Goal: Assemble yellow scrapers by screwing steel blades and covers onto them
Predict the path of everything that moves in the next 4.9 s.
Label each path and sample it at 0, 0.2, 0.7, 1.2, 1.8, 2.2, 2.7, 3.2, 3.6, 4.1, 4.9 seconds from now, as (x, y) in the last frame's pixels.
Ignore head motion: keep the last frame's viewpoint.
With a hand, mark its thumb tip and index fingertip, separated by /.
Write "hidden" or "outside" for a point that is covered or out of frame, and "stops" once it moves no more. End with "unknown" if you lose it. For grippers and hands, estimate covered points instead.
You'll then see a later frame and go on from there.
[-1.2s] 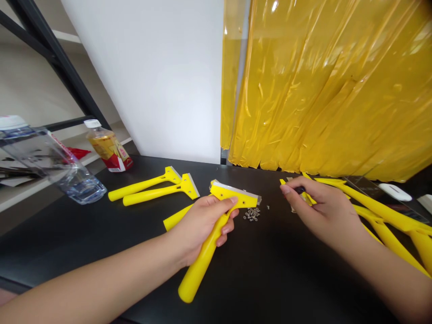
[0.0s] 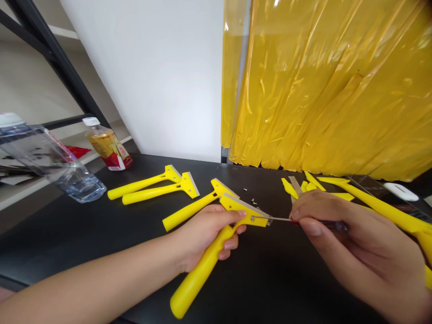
yellow scraper with steel blade: (219, 241) (219, 242) (220, 241) (221, 241) (215, 230) (209, 218) stops
small screwdriver with red and purple handle: (298, 221) (299, 221) (300, 224) (302, 228) (284, 214) (274, 209) (265, 201) (267, 202) (266, 202) (267, 203) (267, 205)
small steel screw: (253, 218) (253, 218) (253, 218) (255, 220) (245, 202) hidden hidden hidden hidden hidden hidden
left hand: (249, 213)/(242, 227) (249, 213)/(242, 227) (247, 212)/(242, 229) (250, 212)/(241, 233) (241, 200)/(233, 222) (231, 190)/(221, 219) (229, 188)/(218, 212) (231, 189)/(220, 211) (231, 189)/(220, 211) (232, 191)/(220, 210) (230, 188)/(222, 205)
right hand: (299, 224)/(292, 223) (301, 225)/(294, 225) (302, 227)/(293, 225) (304, 230)/(297, 232) (285, 223)/(285, 218) (281, 222)/(283, 222) (269, 208)/(273, 209) (270, 209)/(274, 211) (272, 209)/(276, 212) (271, 209)/(279, 214) (268, 208)/(275, 216)

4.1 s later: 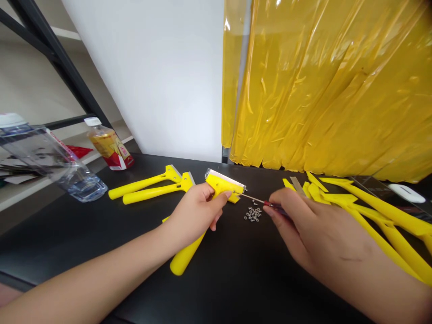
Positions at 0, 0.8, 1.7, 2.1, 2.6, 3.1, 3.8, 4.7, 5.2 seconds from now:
yellow scraper with steel blade: (206, 217) (206, 217) (216, 215) (218, 217) (218, 216) (235, 241) (232, 234) (232, 237) (233, 242)
small screwdriver with red and purple handle: (267, 204) (268, 206) (279, 208) (277, 218) (277, 221) (285, 198) (283, 198) (285, 201) (285, 203)
small steel screw: hidden hidden (244, 190) (248, 196) (248, 197) (274, 236) (266, 230) (266, 242) (270, 245)
left hand: (232, 192)/(220, 210) (230, 189)/(222, 205) (226, 184)/(227, 191) (230, 188)/(231, 197) (232, 189)/(235, 200) (253, 220)/(260, 235) (251, 215)/(256, 228) (243, 220)/(252, 233) (255, 226)/(255, 242)
right hand: (271, 210)/(279, 215) (268, 209)/(276, 217) (279, 208)/(262, 206) (278, 212)/(260, 208) (273, 211)/(264, 213) (260, 203)/(260, 212) (260, 202)/(257, 215) (259, 230)/(261, 237) (255, 213)/(258, 222)

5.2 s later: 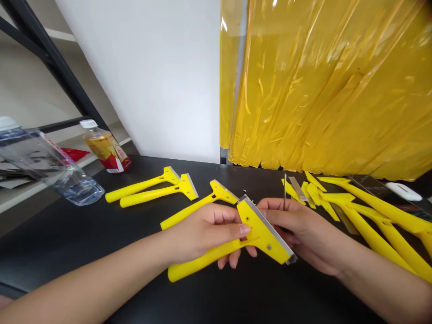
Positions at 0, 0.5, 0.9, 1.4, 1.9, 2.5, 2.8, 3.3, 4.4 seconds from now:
yellow scraper with steel blade: (232, 245) (231, 242) (232, 243) (233, 250) (230, 240) (234, 250) (234, 249) (229, 233) (230, 238)
small screwdriver with red and purple handle: (284, 203) (282, 205) (280, 203) (276, 203) (280, 201) (278, 205) (274, 205) (284, 201) (283, 204)
small steel screw: (269, 247) (267, 245) (268, 247) (272, 257) (266, 240) (274, 258) (273, 258) (263, 234) (267, 242)
left hand: (254, 227)/(254, 244) (253, 229)/(253, 235) (252, 227)/(250, 228) (256, 234)/(255, 235) (252, 221)/(250, 222) (255, 231)/(254, 233) (255, 230)/(254, 230) (247, 214)/(244, 217) (249, 221)/(245, 224)
right hand: (254, 214)/(257, 223) (258, 211)/(252, 223) (258, 209)/(255, 224) (250, 220)/(240, 224) (259, 204)/(255, 224) (250, 219)/(239, 222) (251, 220)/(238, 221) (260, 203)/(244, 218) (257, 209)/(254, 226)

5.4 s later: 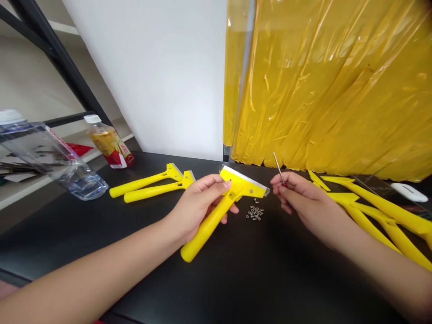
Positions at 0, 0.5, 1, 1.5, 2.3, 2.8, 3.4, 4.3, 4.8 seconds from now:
yellow scraper with steel blade: (220, 209) (218, 204) (218, 204) (218, 204) (218, 206) (218, 206) (218, 206) (228, 233) (231, 238)
small screwdriver with red and purple handle: (282, 180) (286, 180) (276, 188) (276, 188) (295, 183) (293, 184) (292, 187) (299, 194) (292, 198)
small steel screw: (251, 191) (245, 184) (245, 184) (245, 185) (245, 187) (246, 187) (246, 188) (263, 224) (269, 230)
left hand: (233, 183)/(232, 188) (228, 179)/(225, 184) (228, 179)/(225, 185) (229, 179)/(225, 185) (229, 180)/(226, 186) (229, 180)/(226, 186) (229, 181)/(226, 187) (248, 209)/(242, 214) (251, 211)/(244, 218)
right hand: (275, 186)/(271, 184) (281, 181)/(278, 180) (271, 191)/(268, 191) (269, 192)/(266, 191) (281, 183)/(284, 192) (279, 185)/(281, 193) (278, 188)/(280, 194) (303, 191)/(298, 191) (296, 195)/(292, 194)

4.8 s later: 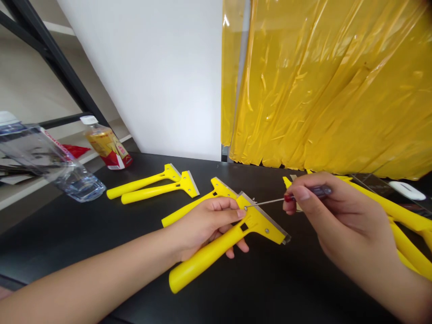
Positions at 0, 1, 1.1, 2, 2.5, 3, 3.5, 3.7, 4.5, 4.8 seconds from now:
small screwdriver with red and purple handle: (289, 198) (288, 206) (288, 205) (288, 205) (287, 203) (283, 201) (283, 201) (284, 200) (282, 207) (277, 225)
left hand: (248, 211)/(242, 218) (245, 209)/(241, 216) (245, 208)/(242, 215) (243, 212)/(242, 215) (243, 214)/(241, 217) (237, 207)/(247, 215) (238, 206)/(247, 214) (239, 205)/(245, 212) (242, 206)/(238, 215) (245, 211)/(240, 221)
right hand: (293, 195)/(289, 194) (289, 205)/(287, 205) (290, 204)/(287, 204) (290, 204)/(289, 205) (291, 201)/(287, 201) (289, 196)/(284, 197) (288, 198)/(284, 197) (289, 199)/(285, 197) (285, 208)/(283, 205) (279, 233)/(272, 230)

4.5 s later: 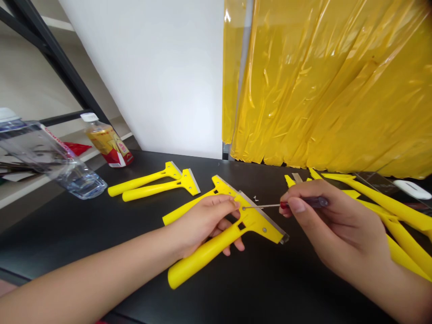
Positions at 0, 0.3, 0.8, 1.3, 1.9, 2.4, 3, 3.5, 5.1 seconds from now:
yellow scraper with steel blade: (227, 236) (224, 240) (216, 234) (216, 234) (215, 234) (216, 236) (215, 234) (215, 234) (176, 182)
small screwdriver with red and purple handle: (285, 205) (279, 224) (269, 219) (268, 219) (267, 218) (268, 216) (265, 222) (265, 219) (335, 189)
small steel screw: (265, 229) (260, 231) (250, 213) (249, 214) (248, 214) (250, 218) (248, 217) (248, 216) hidden
left hand: (243, 204)/(239, 213) (246, 209)/(241, 220) (236, 199)/(232, 208) (238, 201)/(233, 210) (238, 202)/(235, 211) (239, 204)/(236, 212) (238, 204)/(235, 212) (238, 203)/(236, 209) (191, 163)/(192, 166)
right hand: (288, 206)/(285, 203) (281, 232)/(274, 229) (272, 231)/(278, 232) (272, 227)/(278, 232) (276, 224)/(279, 233) (276, 225)/(273, 226) (274, 227)/(275, 231) (271, 225)/(283, 237) (309, 183)/(303, 185)

